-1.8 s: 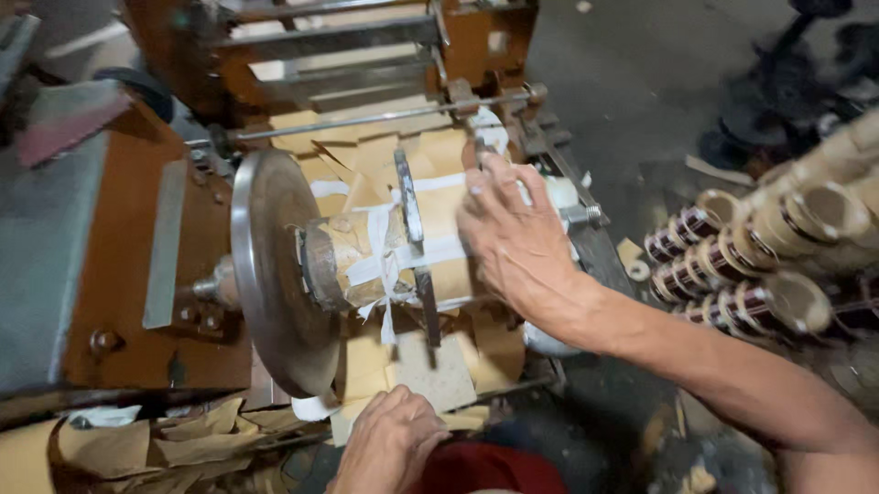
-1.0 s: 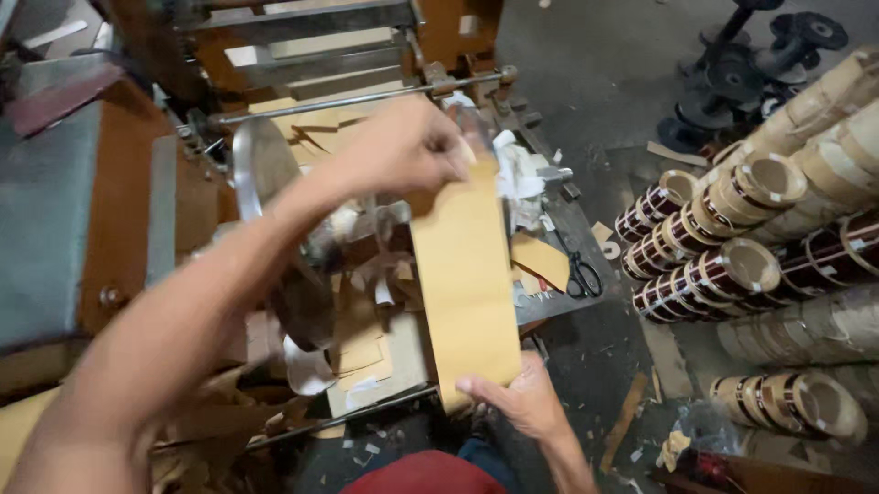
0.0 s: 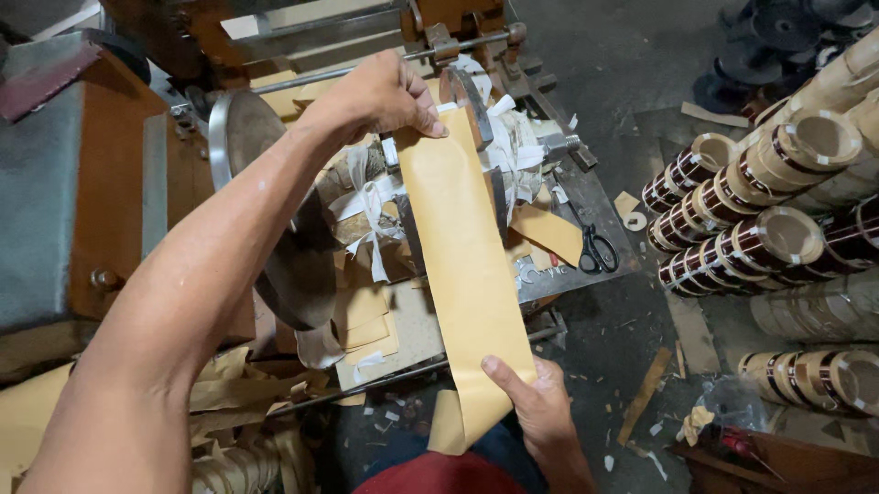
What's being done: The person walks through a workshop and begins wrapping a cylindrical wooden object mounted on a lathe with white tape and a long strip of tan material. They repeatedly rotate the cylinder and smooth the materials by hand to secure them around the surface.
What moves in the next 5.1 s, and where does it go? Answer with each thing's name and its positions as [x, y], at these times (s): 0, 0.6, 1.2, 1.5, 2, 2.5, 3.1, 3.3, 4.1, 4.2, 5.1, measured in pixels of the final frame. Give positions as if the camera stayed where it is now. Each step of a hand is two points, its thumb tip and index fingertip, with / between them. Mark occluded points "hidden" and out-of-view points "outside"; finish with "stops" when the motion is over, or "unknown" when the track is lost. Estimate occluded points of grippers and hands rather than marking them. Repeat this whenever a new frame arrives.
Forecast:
long tan paper strip: [464, 274] [473, 284] [476, 330] [467, 311] [452, 259] [448, 277] [467, 260] [475, 254] [434, 293] stops
flanged wooden cylinder with metal wheel: [398, 199] [406, 199] [405, 197] [402, 172] [399, 185] [401, 186] [401, 186] [407, 189] [398, 185] [396, 200] [396, 200]
white cloth tape strip: hidden hidden hidden hidden hidden hidden [385, 215] [385, 215] [349, 200] [347, 192] [357, 184]
left hand: [440, 136]/[428, 127] [441, 125]/[438, 115] [458, 162]/[459, 109] [452, 119]/[431, 120] [437, 112]/[415, 128] [301, 129]/[287, 73] [323, 210]/[318, 155] [377, 223]/[382, 186] [340, 222]/[326, 217] [370, 242]/[359, 240] [383, 216]/[375, 210]
right hand: [490, 366]/[480, 356] [477, 382]/[478, 360] [501, 467]/[498, 462] [511, 467]/[501, 462] [494, 415]/[494, 399] [492, 412]/[486, 405] [497, 370]/[487, 363] [498, 370]/[488, 362] [385, 189]/[334, 164] [371, 181]/[325, 166] [375, 175]/[354, 167]

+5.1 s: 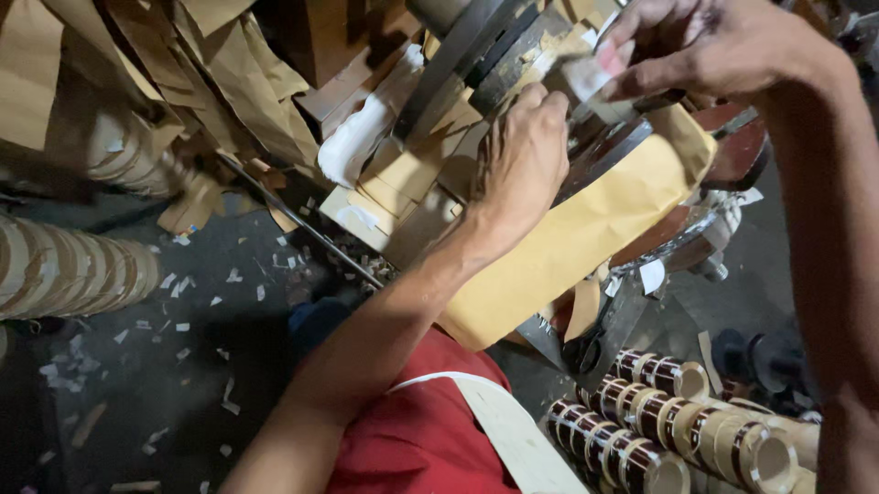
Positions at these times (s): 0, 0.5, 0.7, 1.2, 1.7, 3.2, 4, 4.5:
white cloth tape strip: [588, 77] [574, 87] [576, 83] [580, 94] [588, 94] [561, 138] [542, 141] [540, 155]
left hand: [554, 127]/[556, 115] [569, 120]/[564, 105] [567, 116]/[570, 104] [574, 109]/[573, 96] [586, 120]/[582, 85] [536, 150]/[538, 143] [523, 157]/[526, 142] [524, 163]/[532, 141]
right hand: [609, 91]/[600, 63] [599, 101]/[593, 71] [614, 104]/[605, 72] [615, 105]/[609, 73] [618, 104]/[617, 71] [604, 42]/[608, 26] [583, 114]/[600, 105] [562, 110]/[603, 120]

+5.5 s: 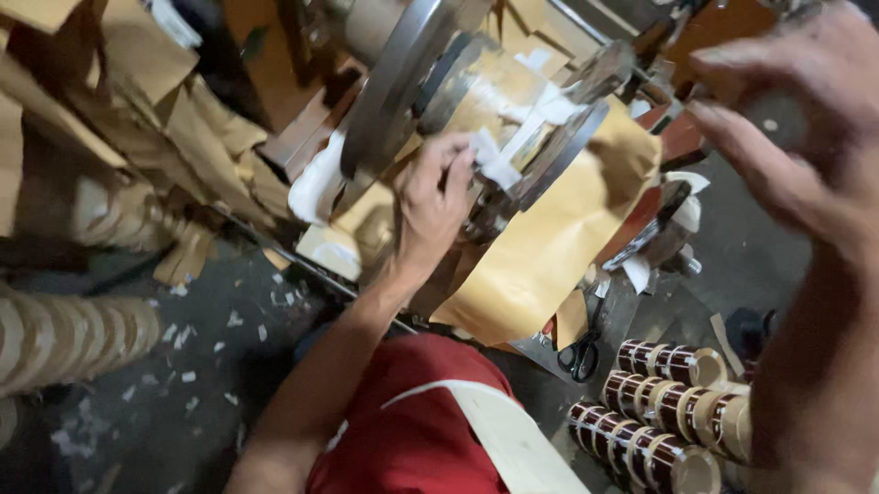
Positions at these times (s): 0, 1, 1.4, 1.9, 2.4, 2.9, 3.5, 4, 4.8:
long tan paper strip: [556, 226] [514, 275] [531, 276] [513, 296] [505, 246] [495, 261] [526, 212] [544, 191] [549, 176]
flanged wooden cylinder with metal wheel: [556, 151] [544, 136] [533, 159] [533, 159] [533, 159] [531, 137] stops
left hand: [477, 160]/[473, 143] [594, 199]/[669, 180] [195, 225]/[193, 224] [142, 156]/[134, 151] [412, 232]/[433, 216] [591, 188]/[625, 115] [603, 177]/[610, 100] [598, 200]/[602, 111] [600, 192]/[603, 123]
right hand: [701, 126]/[715, 81] [431, 350]/[432, 341] [427, 383]/[448, 367] [418, 377]/[421, 369] [409, 374]/[406, 364] [415, 367]/[409, 363] [482, 288]/[475, 282] [525, 225]/[518, 216] [524, 203]/[514, 213]

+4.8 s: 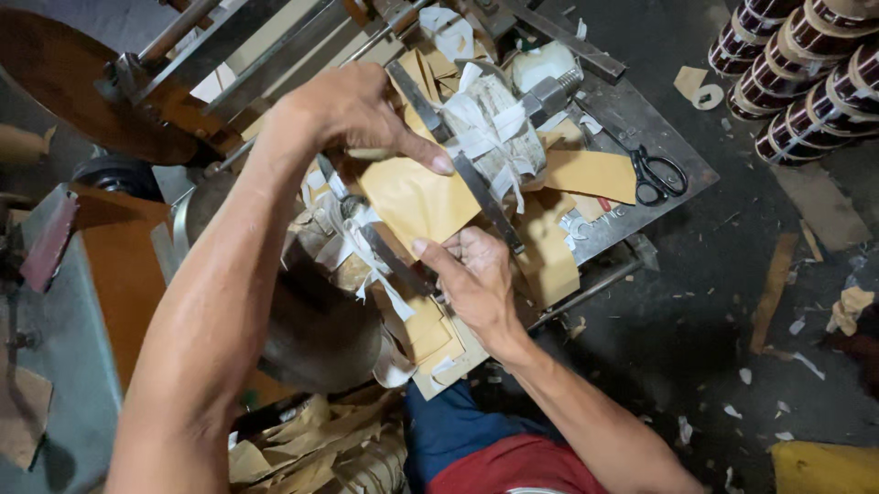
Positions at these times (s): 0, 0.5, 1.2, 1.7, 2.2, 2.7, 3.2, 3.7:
long tan paper strip: [419, 199] [429, 196] [411, 189] [395, 171] [436, 189] [436, 189] [420, 193] [441, 177]
flanged wooden cylinder with metal wheel: [378, 203] [380, 199] [382, 187] [381, 214] [390, 214] [396, 219] [390, 217] [388, 210]
small white tape piece: hidden hidden hidden hidden hidden [574, 48] [370, 146] [370, 159]
left hand: [438, 176]/[387, 136] [440, 173]/[398, 132] [433, 177]/[380, 141] [433, 238]/[433, 170] [253, 315]/[203, 317] [233, 267]/[217, 287] [242, 289]/[224, 302] [340, 354]/[311, 355]
right hand: [423, 249]/[431, 257] [432, 272]/[436, 280] [431, 243]/[401, 212] [597, 116]/[584, 89] [547, 84]/[552, 78] [579, 55]/[571, 29] [417, 209]/[359, 192] [417, 180]/[389, 163]

